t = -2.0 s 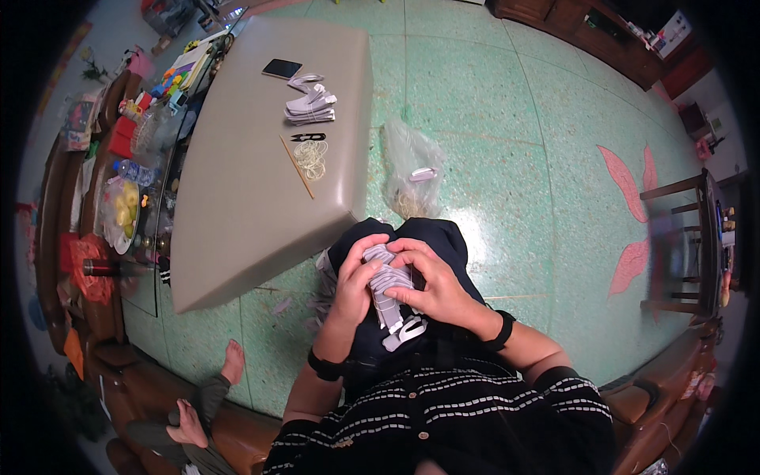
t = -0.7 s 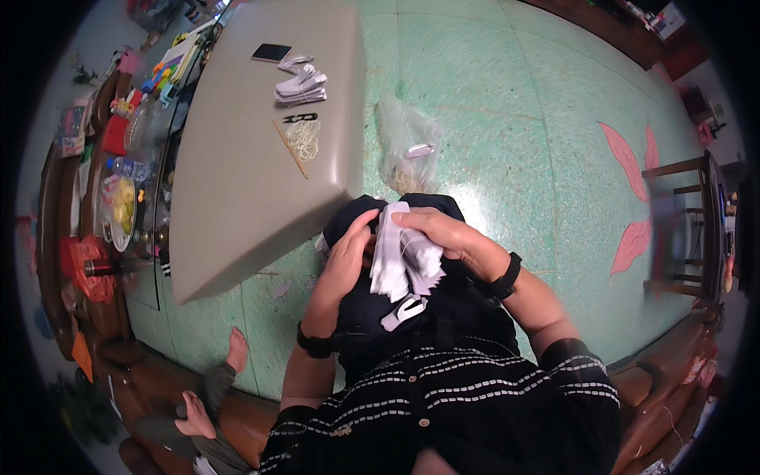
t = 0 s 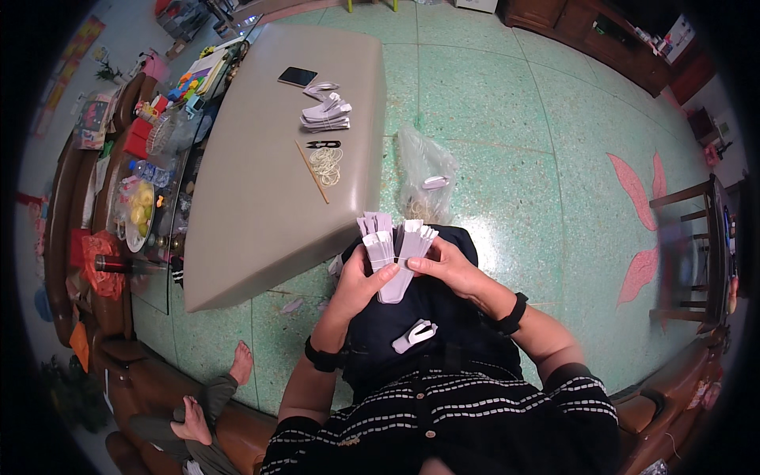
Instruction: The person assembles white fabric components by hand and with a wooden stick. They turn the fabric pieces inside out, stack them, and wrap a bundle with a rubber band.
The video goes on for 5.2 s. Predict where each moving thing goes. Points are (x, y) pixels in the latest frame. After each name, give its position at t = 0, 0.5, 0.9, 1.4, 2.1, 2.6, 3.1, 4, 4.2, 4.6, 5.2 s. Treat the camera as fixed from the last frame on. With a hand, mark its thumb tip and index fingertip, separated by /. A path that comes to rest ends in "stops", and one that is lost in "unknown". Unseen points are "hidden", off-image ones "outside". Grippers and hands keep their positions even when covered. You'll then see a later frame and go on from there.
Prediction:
banded bundle of white fabric pieces: (393, 254) (339, 219) (277, 165) (287, 138) (283, 142) stops
thin wooden stick: (312, 172) (312, 172) (312, 172) (312, 172) (403, 207) (474, 236) (453, 214) (570, 315) (595, 374) (601, 416) (607, 336)
handful of loose white fabric pieces: hidden hidden hidden hidden hidden hidden hidden (398, 329) (426, 316) (428, 320) (436, 316)
left hand: (395, 267)/(386, 242) (346, 244)/(334, 226) (283, 184)/(263, 166) (297, 161)/(284, 147) (298, 261)/(301, 269) (358, 291)/(348, 269) (368, 274)/(363, 272) (397, 331)/(401, 314) (418, 339)/(436, 312) (413, 317)/(431, 301) (415, 300)/(436, 276)
right hand: (411, 263)/(406, 239) (421, 265)/(410, 241) (505, 317)/(485, 350) (478, 282)/(456, 289) (389, 241)/(380, 246) (462, 207)/(450, 220) (462, 213)/(451, 227) (614, 380)/(565, 394) (615, 427)/(582, 443) (645, 448)/(627, 465) (644, 340)/(640, 333)

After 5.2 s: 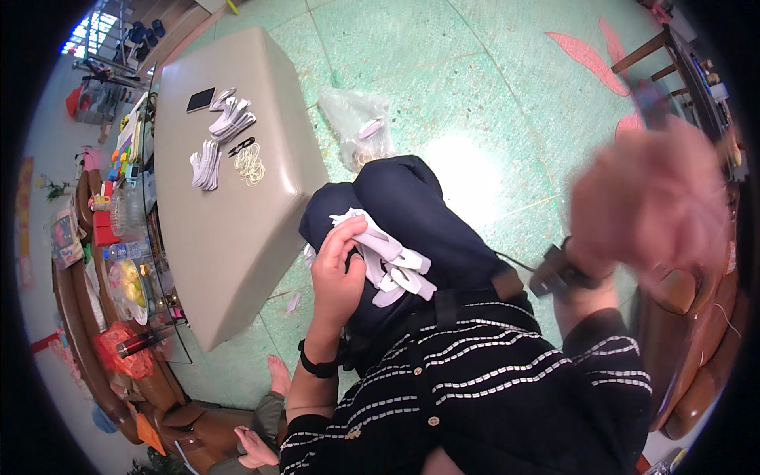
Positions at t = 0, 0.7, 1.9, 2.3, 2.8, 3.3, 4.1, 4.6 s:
thin wooden stick: (588, 226) (412, 221) (442, 230) (454, 234) (439, 230) (434, 233) (428, 234) (428, 230)
single white fabric piece: hidden (375, 216) (388, 210) (385, 223) (384, 223) (382, 223) (384, 230) (378, 213)
left hand: (354, 256)/(362, 224) (370, 224)/(364, 212) (353, 216)/(360, 207) (359, 224)/(366, 217) (359, 223)/(365, 216) (360, 221)/(367, 219) (374, 214)/(377, 211) (383, 220)/(380, 208)
right hand: (637, 221)/(624, 211) (388, 225)/(395, 216) (419, 232)/(429, 229) (404, 229)/(417, 230) (399, 228)/(405, 228) (393, 231)/(403, 230) (390, 236)/(404, 235) (391, 225)/(398, 231)

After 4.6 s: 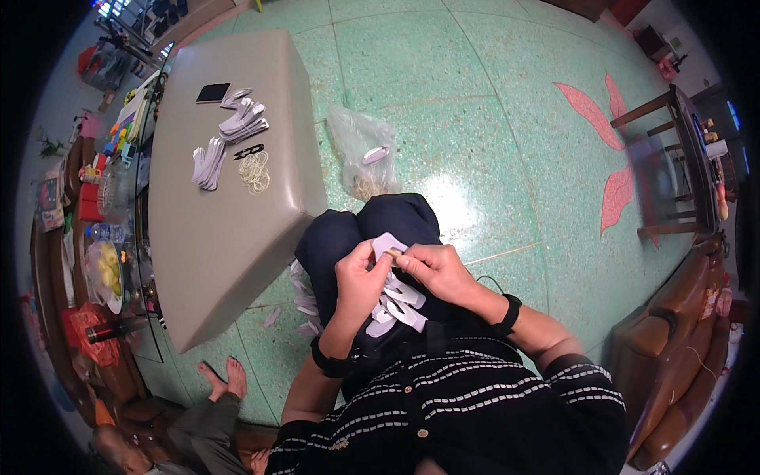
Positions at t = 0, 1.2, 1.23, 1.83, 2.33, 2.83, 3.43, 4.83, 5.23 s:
thin wooden stick: (422, 265) (422, 270) (422, 270) (417, 255) (425, 242) (431, 252) (440, 254) (432, 254) (431, 252)
single white fabric piece: (387, 247) (393, 252) (392, 250) (390, 249) (400, 262) (407, 272) (402, 259) (393, 272) (395, 272)
left hand: (390, 254)/(389, 242) (372, 248)/(381, 245) (372, 247)/(381, 245) (371, 244)/(379, 242) (386, 256)/(390, 254) (391, 259)/(395, 262) (393, 260)/(394, 244) (384, 261)/(382, 254) (384, 261)/(383, 254)
right hand: (401, 261)/(405, 267) (405, 267)/(419, 270) (406, 264)/(420, 269) (405, 256)/(416, 262) (400, 252)/(408, 251) (402, 254)/(407, 257) (410, 243)/(415, 247) (404, 250)/(399, 250) (402, 252)/(400, 251)

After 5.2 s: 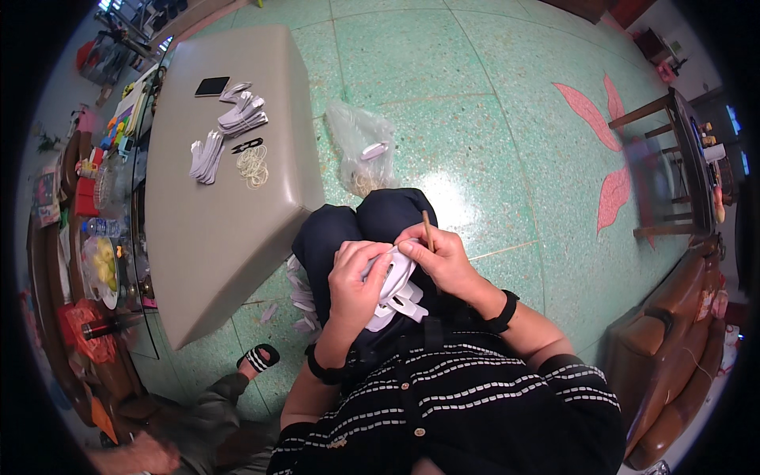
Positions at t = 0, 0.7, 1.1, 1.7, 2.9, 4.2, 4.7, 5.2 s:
thin wooden stick: (431, 247) (421, 243) (415, 262) (409, 273) (413, 244) (445, 279) (450, 280) (452, 278)
single white fabric piece: (395, 267) (383, 267) (382, 269) (379, 272) (371, 243) (394, 293) (397, 293) (400, 278)
left hand: (385, 256)/(383, 249) (373, 264)/(374, 250) (375, 266)/(367, 255) (370, 267)/(367, 263) (368, 260)/(365, 263) (375, 289)/(380, 285) (378, 292)/(382, 288) (376, 284)/(378, 278)
right hand: (402, 246)/(400, 246) (399, 257)/(398, 255) (398, 270)/(400, 265) (395, 277)/(392, 268) (388, 249)/(394, 241) (420, 296)/(410, 284) (423, 296)/(415, 284) (420, 282)/(416, 266)

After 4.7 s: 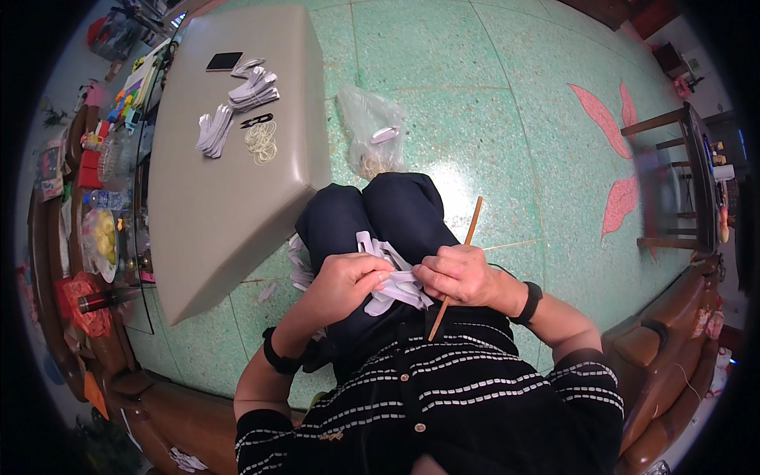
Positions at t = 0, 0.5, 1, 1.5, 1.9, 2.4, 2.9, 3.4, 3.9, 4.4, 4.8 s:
thin wooden stick: (457, 268) (459, 267) (453, 258) (440, 266) (453, 258) (429, 250) (420, 252) (421, 253) (423, 244) stops
single white fabric piece: (401, 278) (406, 263) (408, 263) (405, 252) (402, 249) (376, 219) (376, 235) (384, 238) (395, 252) (382, 236) (383, 238)
left hand: (382, 275)/(386, 272) (380, 266)/(384, 261) (388, 268)/(388, 264) (378, 258)/(379, 252) (370, 252)/(374, 248) (384, 241)/(336, 201) (393, 244)/(385, 239) (392, 246)/(379, 243) (398, 249)/(385, 238) (390, 246)/(377, 243) (390, 243)/(379, 237)
right hand: (428, 283)/(421, 270) (425, 268)/(423, 251) (424, 252)/(426, 241) (423, 251)/(420, 237) (420, 256)/(425, 238) (408, 239)/(421, 248) (401, 248)/(410, 243) stops

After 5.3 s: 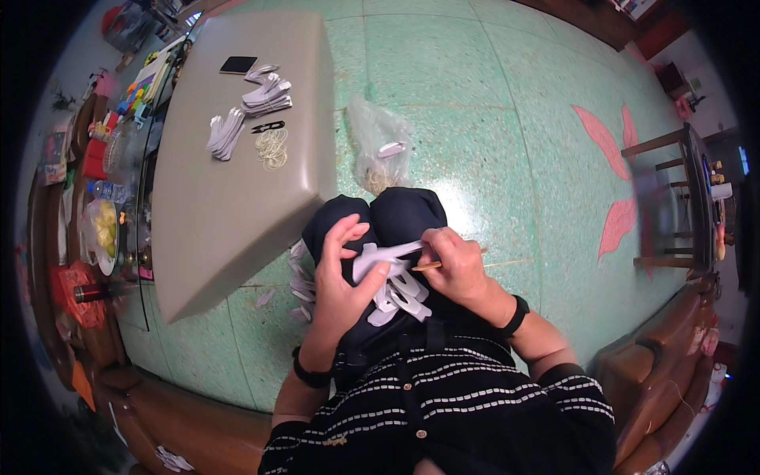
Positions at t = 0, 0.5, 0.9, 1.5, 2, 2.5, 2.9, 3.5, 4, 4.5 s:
thin wooden stick: (449, 260) (454, 263) (450, 246) (460, 256) (457, 255) (463, 256) (462, 259) (454, 273) (448, 276) (447, 263)
single white fabric piece: (385, 256) (391, 265) (390, 275) (398, 266) (409, 265) (409, 264) (407, 268) (406, 276) (404, 281) (403, 287)
left hand: (382, 262)/(360, 223) (377, 276)/(378, 263) (383, 278)/(385, 271) (372, 268)/(376, 266) (371, 268)/(378, 264) (379, 269)/(382, 262) (380, 270)/(383, 265) (388, 278)/(389, 271) (395, 281)/(396, 277) (401, 287)/(402, 282)
right hand: (422, 256)/(423, 239) (426, 266)/(426, 254) (416, 274)/(419, 262) (426, 264)/(429, 250) (430, 265)/(438, 256) (435, 265)/(439, 265) (433, 269)/(439, 270) (426, 275)/(434, 278) (418, 282)/(423, 281) (414, 284)/(427, 284)

